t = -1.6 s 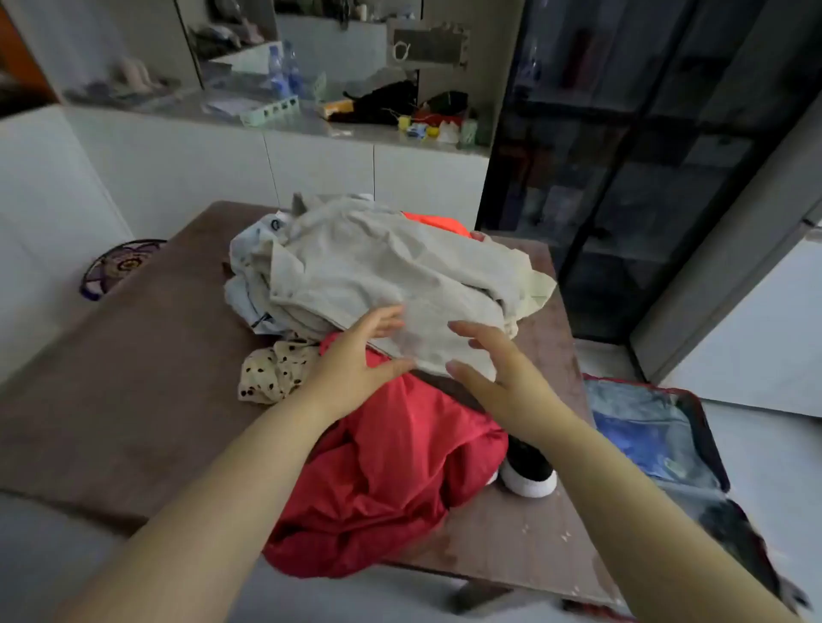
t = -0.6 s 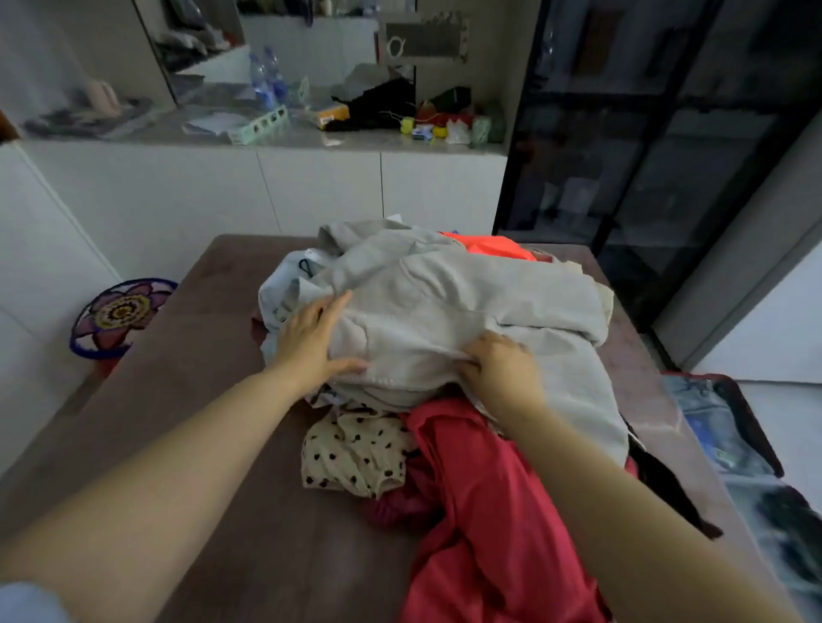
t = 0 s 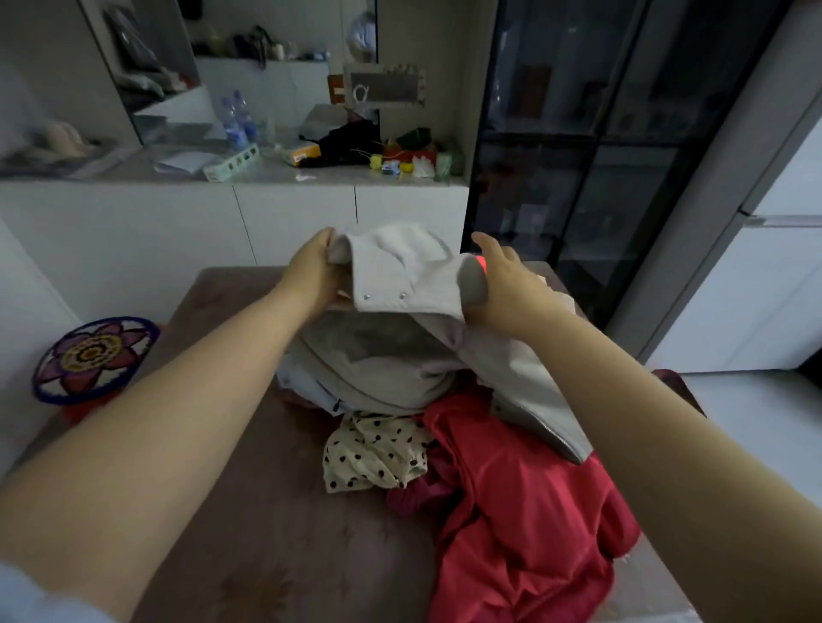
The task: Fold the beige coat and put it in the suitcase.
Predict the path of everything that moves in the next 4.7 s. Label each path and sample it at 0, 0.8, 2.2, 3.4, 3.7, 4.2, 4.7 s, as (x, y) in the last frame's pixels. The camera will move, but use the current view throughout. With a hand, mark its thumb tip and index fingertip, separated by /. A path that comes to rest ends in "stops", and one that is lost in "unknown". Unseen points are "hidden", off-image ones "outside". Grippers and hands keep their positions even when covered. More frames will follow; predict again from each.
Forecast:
beige zip-up coat: (411, 308) (459, 292) (332, 394) (427, 382) (493, 428) (474, 439) (462, 414)
left hand: (345, 251)/(356, 261) (299, 339)/(299, 337) (255, 317)/(244, 264) (332, 335)/(315, 289) (418, 478)/(384, 412) (404, 448)/(351, 390) (610, 420)/(604, 389)
right hand: (461, 303)/(471, 237) (586, 106)/(597, 118) (397, 337)/(420, 298) (514, 313)/(512, 313) (606, 385)/(603, 367) (571, 431)/(583, 447) (645, 396)/(636, 400)

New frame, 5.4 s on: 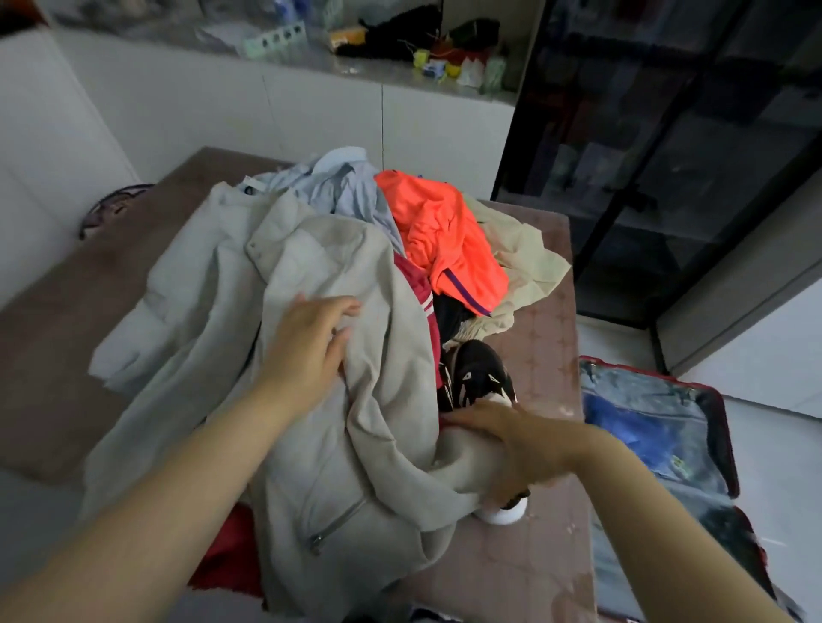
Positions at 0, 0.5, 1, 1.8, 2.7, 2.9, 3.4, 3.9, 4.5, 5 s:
beige zip-up coat: (289, 379) (305, 361) (294, 377) (239, 398) (278, 348) (297, 374) (297, 360) (326, 388) (332, 358) (321, 358)
left hand: (350, 325)/(358, 299) (337, 253)/(314, 215) (430, 349)/(418, 302) (241, 307)/(230, 318) (166, 174)/(177, 154) (125, 242)/(142, 237) (154, 226)/(167, 224) (193, 260)/(189, 241) (230, 253)/(216, 252) (240, 289)/(213, 244)
right hand: (475, 498)/(435, 422) (663, 347)/(658, 353) (627, 420)/(624, 403) (349, 337)/(340, 368) (521, 111)/(506, 133) (438, 197)/(455, 191) (479, 256)/(469, 260) (478, 305)/(487, 311) (506, 244)/(506, 232) (341, 352)/(380, 303)

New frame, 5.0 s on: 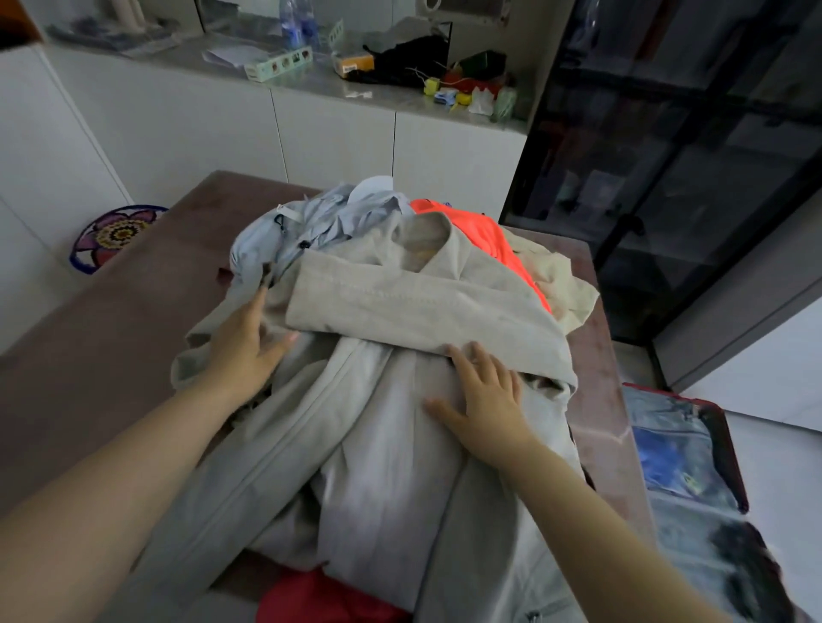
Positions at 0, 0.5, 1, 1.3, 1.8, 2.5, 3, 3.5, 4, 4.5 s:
beige zip-up coat: (392, 405) (383, 395) (391, 397) (390, 406) (389, 412) (350, 570) (373, 508) (363, 475) (367, 469) (360, 535)
left hand: (300, 331)/(267, 283) (261, 365)/(242, 326) (303, 480)/(324, 377) (261, 541)/(272, 427) (180, 576)/(158, 563) outside outside outside/(174, 607) outside outside
right hand: (427, 401)/(447, 343) (451, 315)/(448, 297) (579, 447)/(590, 432) (534, 558)/(557, 517) outside outside outside outside outside outside

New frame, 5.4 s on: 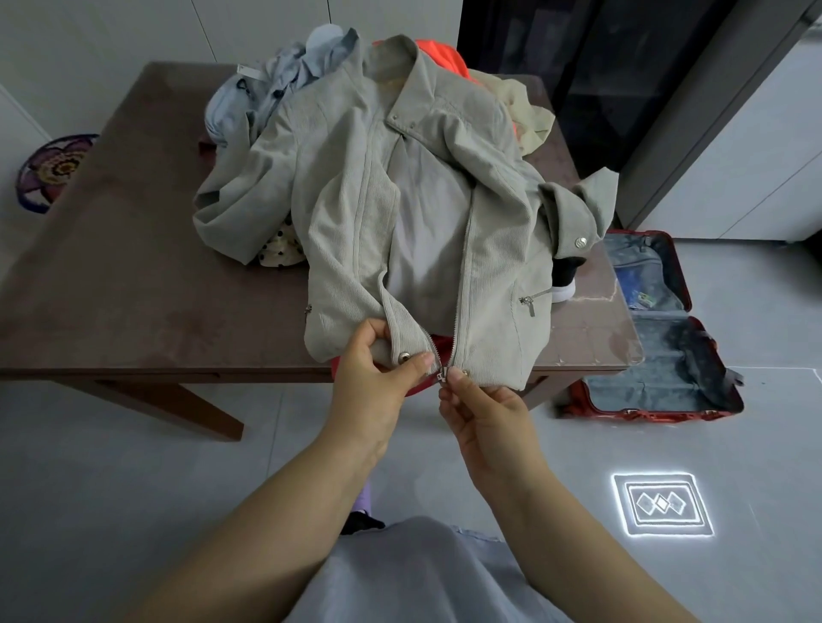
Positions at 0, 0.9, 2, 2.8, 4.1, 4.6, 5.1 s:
beige zip-up coat: (411, 212) (410, 221) (410, 221) (410, 241) (394, 198) (416, 206) (420, 205)
left hand: (432, 355)/(414, 333) (425, 388)/(412, 366) (411, 372)/(382, 359) (430, 437)/(404, 399) (399, 264)/(387, 254) (432, 263)/(414, 250) (420, 197)/(407, 159)
right hand: (446, 371)/(443, 378) (426, 395)/(411, 406) (418, 353)/(423, 366) (439, 265)/(449, 268) (396, 237)/(410, 247) (403, 147)/(410, 152) (423, 186)/(421, 195)

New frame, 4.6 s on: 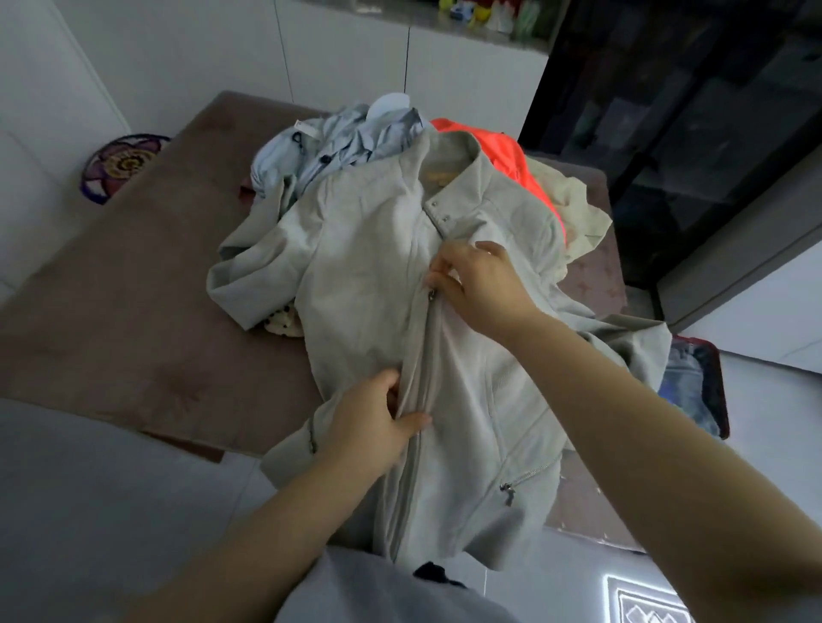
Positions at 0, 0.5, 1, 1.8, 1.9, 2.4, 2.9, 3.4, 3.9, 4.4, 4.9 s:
beige zip-up coat: (430, 334) (434, 334) (428, 332) (423, 323) (424, 319) (430, 315) (455, 324) (444, 318) (448, 302) (457, 315) (444, 336)
left hand: (433, 405)/(417, 379) (437, 324)/(433, 278) (410, 296)/(403, 283) (409, 242)/(401, 229) (410, 237)/(410, 222) (404, 220)/(393, 214) (467, 360)/(434, 257) (453, 343)/(437, 253) (453, 345)/(451, 255) (461, 332)/(452, 263) (399, 358)/(423, 340)
right hand: (430, 268)/(438, 272) (442, 317)/(439, 323) (432, 344)/(435, 352) (449, 212)/(473, 205) (445, 198)/(465, 220) (420, 344)/(425, 325) (458, 337)/(449, 333) (456, 228)/(448, 228) (473, 141)/(462, 139) (483, 281)/(482, 260) (448, 355)/(447, 333)

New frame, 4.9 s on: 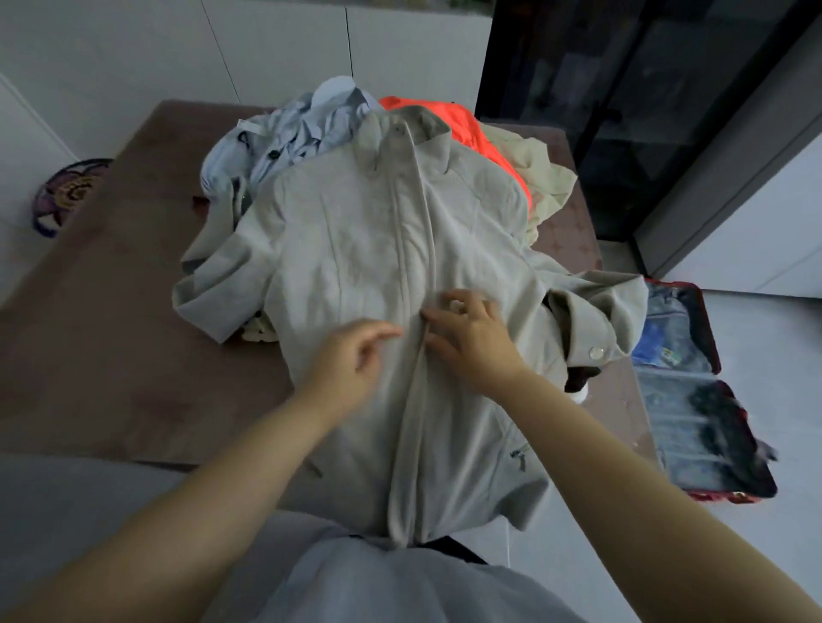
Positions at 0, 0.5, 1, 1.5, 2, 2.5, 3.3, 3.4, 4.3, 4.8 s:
beige zip-up coat: (417, 315) (400, 312) (310, 312) (367, 307) (368, 303) (289, 326) (421, 332) (422, 325) (409, 302) (413, 304)
left hand: (374, 344)/(396, 323) (214, 316)/(202, 277) (57, 218)/(63, 225) (78, 357)/(62, 334) (36, 426)/(41, 422) outside (323, 277)/(301, 271) (293, 258)/(289, 271) (262, 218)/(244, 242) (307, 201)/(291, 173)
right hand: (425, 333)/(422, 312) (331, 379)/(365, 316) (172, 300)/(187, 205) (264, 354)/(239, 297) (212, 299)/(208, 267) (107, 375)/(99, 277) (516, 276)/(521, 271) (527, 262)/(532, 251) (518, 234)/(530, 241) (526, 237)/(546, 236)

